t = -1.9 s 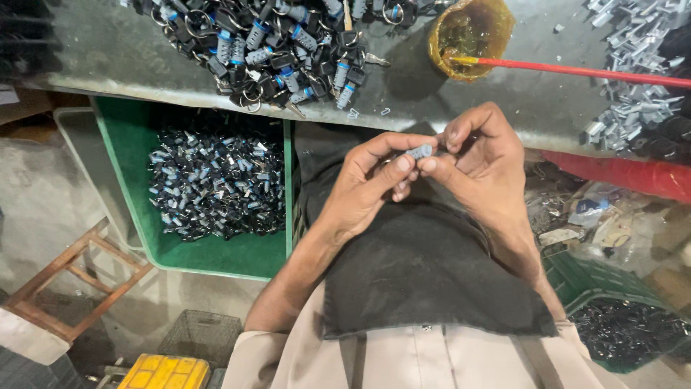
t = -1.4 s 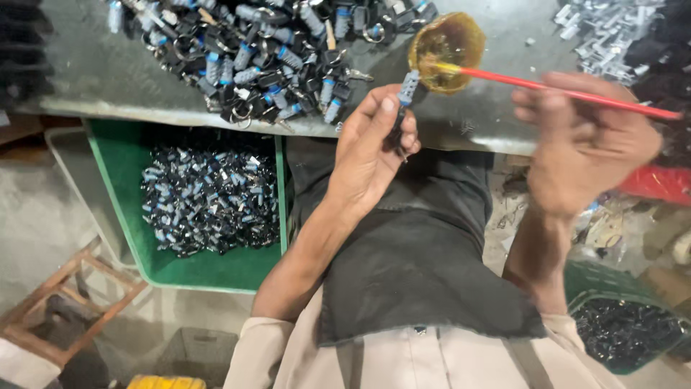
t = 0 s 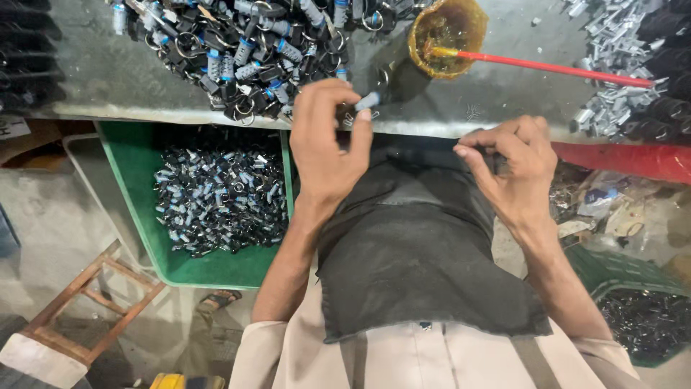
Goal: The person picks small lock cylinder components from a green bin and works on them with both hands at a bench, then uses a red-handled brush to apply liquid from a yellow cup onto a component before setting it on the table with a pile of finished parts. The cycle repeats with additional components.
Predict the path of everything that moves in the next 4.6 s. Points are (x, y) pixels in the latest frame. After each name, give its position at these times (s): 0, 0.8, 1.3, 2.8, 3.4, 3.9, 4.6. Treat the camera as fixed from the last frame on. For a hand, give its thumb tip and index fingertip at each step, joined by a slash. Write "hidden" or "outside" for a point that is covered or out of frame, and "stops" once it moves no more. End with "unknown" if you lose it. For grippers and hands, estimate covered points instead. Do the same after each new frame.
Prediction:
grey lock cylinder with keys: (367, 103) (410, 152) (410, 148) hidden hidden hidden hidden
grey lock cylinder with keys: (330, 78) (330, 78) (330, 78) (330, 78) (324, 87) (319, 94) (389, 155)
left hand: (360, 111)/(350, 103) (406, 157)/(418, 147) (397, 158)/(411, 146) (263, 205)/(259, 190) (354, 92)/(351, 71) (326, 102)/(339, 98) (374, 154)/(387, 146)
right hand: (462, 150)/(468, 142) (429, 156)/(441, 152) (421, 162)/(429, 153) (480, 130)/(480, 112) (451, 147)/(448, 128) (456, 149)/(466, 145) (407, 161)/(415, 149)

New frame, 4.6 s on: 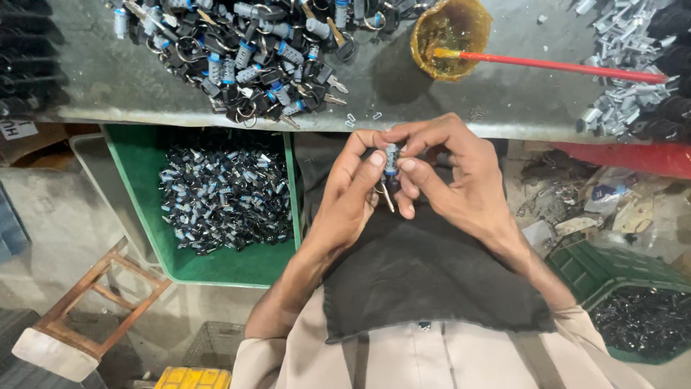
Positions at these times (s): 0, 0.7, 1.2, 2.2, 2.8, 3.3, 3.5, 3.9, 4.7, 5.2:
red-handled brush: (548, 66) (548, 66) (548, 66) (566, 84) (558, 52) stops
grey lock cylinder with keys: (391, 159) (401, 163) (403, 150) (408, 83) hidden hidden hidden hidden hidden hidden
grey lock cylinder with keys: (317, 28) (317, 28) (317, 28) (317, 28) (317, 28) (369, 62) (377, 69) (391, 82) (416, 119) (423, 104)
left hand: (377, 155)/(390, 147) (394, 170)/(396, 151) (389, 163)/(401, 147) (387, 98)/(405, 89) (271, 203)/(269, 183) (349, 47)/(328, 35) (378, 64)/(355, 57) (395, 88)/(386, 73) (427, 125)/(423, 124) (428, 108)/(413, 104)
right hand: (410, 162)/(418, 150) (413, 168)/(421, 161) (412, 165)/(423, 156) (589, 81)/(583, 79) (479, 138)/(480, 119) (449, 148)/(452, 115) (453, 143)/(453, 133) (453, 142)/(463, 136) (439, 133)/(447, 125) (441, 123)/(448, 118)

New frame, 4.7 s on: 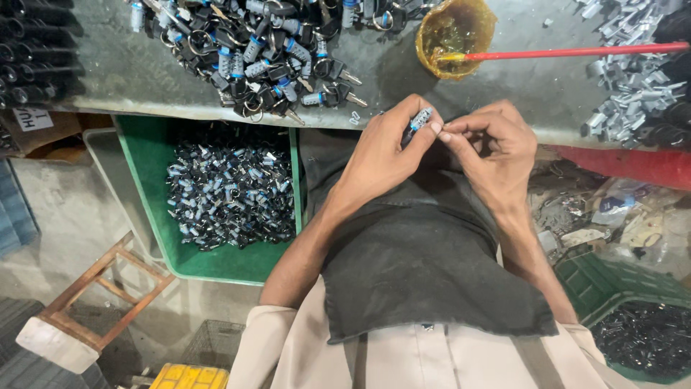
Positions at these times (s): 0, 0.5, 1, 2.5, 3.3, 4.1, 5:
red-handled brush: (564, 52) (564, 52) (564, 52) (554, 73) (554, 70) (554, 70) (567, 77)
grey lock cylinder with keys: (420, 119) (428, 104) (425, 131) (402, 96) hidden hidden hidden
grey lock cylinder with keys: (349, 13) (349, 13) (349, 13) (349, 13) (349, 13) (404, 145) (418, 74)
left hand: (432, 126)/(427, 125) (434, 109)/(418, 106) (418, 143)/(428, 129) (375, 108)/(399, 105) (346, 36)/(334, 14) (396, 157)/(406, 141) (399, 87)/(417, 81)
right hand: (444, 135)/(452, 128) (446, 126)/(453, 120) (436, 141)/(447, 137) (529, 81)/(530, 67) (444, 150)/(453, 146) (417, 157)/(427, 148) (570, 78)/(574, 72)

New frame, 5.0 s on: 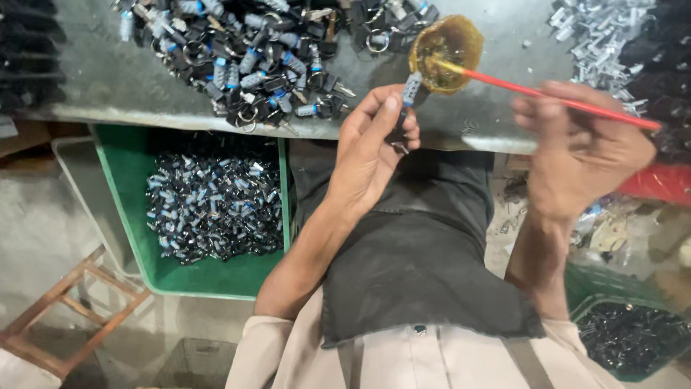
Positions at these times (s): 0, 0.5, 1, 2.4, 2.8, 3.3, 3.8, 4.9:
red-handled brush: (546, 95) (567, 115) (542, 60) (542, 60) (542, 60) (542, 60) (542, 60) (557, 81)
grey lock cylinder with keys: (410, 90) (398, 135) hidden hidden hidden hidden hidden hidden
grey lock cylinder with keys: hidden hidden hidden (336, 110) (402, 164) (389, 164) (397, 172) (407, 94)
left hand: (392, 102)/(407, 96) (389, 153)/(396, 141) unknown
right hand: (548, 96)/(552, 91) (567, 107)/(575, 97) (483, 140)/(482, 119) (453, 165)/(465, 164) (436, 165)/(443, 158) (409, 179)/(418, 170) (413, 181)/(418, 172) (570, 84)/(574, 75)

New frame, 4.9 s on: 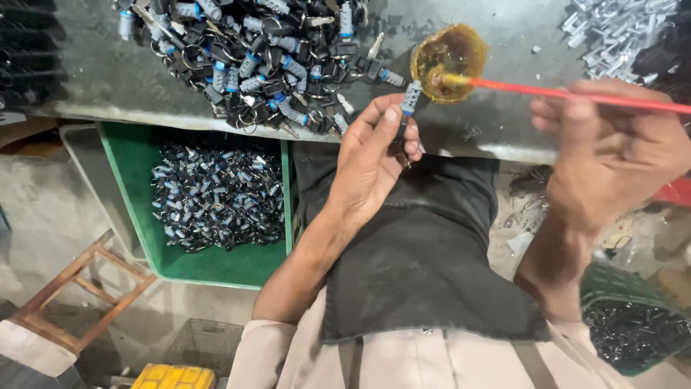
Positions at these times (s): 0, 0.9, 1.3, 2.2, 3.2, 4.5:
red-handled brush: (567, 95) (548, 92) stops
grey lock cylinder with keys: (392, 78) (392, 78) (359, 113) (406, 175) hidden hidden
grey lock cylinder with keys: (341, 122) (341, 122) (341, 122) (341, 122) (341, 122) (401, 156)
left hand: (392, 112)/(406, 103) (315, 157)/(317, 140) (358, 126)/(354, 111) (389, 177)/(407, 163) (280, 224)/(282, 208) (396, 168)/(407, 149)
right hand: (580, 97)/(586, 87) (464, 146)/(465, 129) (440, 165)/(441, 140) (441, 169)/(467, 130) (498, 140)/(500, 119) (419, 165)/(428, 158)

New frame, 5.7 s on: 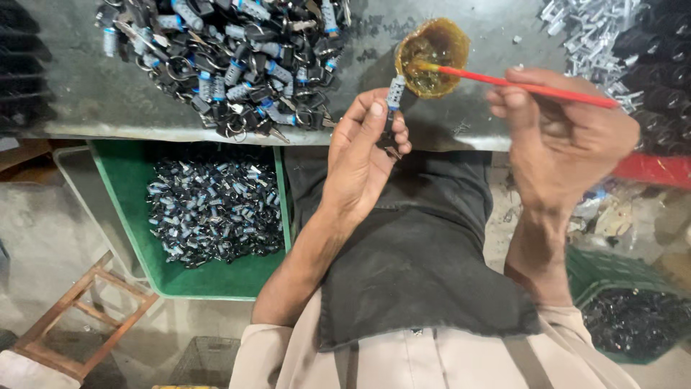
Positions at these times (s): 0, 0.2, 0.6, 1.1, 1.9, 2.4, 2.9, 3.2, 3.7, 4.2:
red-handled brush: (516, 84) (554, 95) (526, 65) (520, 88) stops
grey lock cylinder with keys: (395, 93) (397, 93) (396, 110) hidden hidden hidden hidden hidden hidden hidden
grey lock cylinder with keys: (280, 116) (280, 116) (280, 116) (280, 116) (303, 142) (377, 167) (383, 162) (389, 163) (393, 167) (400, 161)
left hand: (376, 108)/(390, 99) (377, 106)/(393, 99) (369, 128)/(391, 116) (262, 189)/(262, 170) (310, 140)/(303, 131) (368, 154)/(403, 162) (374, 171)/(389, 148) (385, 175)/(394, 153) (387, 176)/(399, 156) (384, 175)/(397, 151)
right hand: (524, 88)/(531, 74) (579, 95)/(566, 90) (536, 81)/(530, 68) (475, 163)/(474, 134) (469, 158)/(481, 161) (420, 164)/(427, 154) (400, 174)/(410, 166) (403, 172)/(414, 164) (407, 173)/(419, 166) (439, 149)/(468, 115)

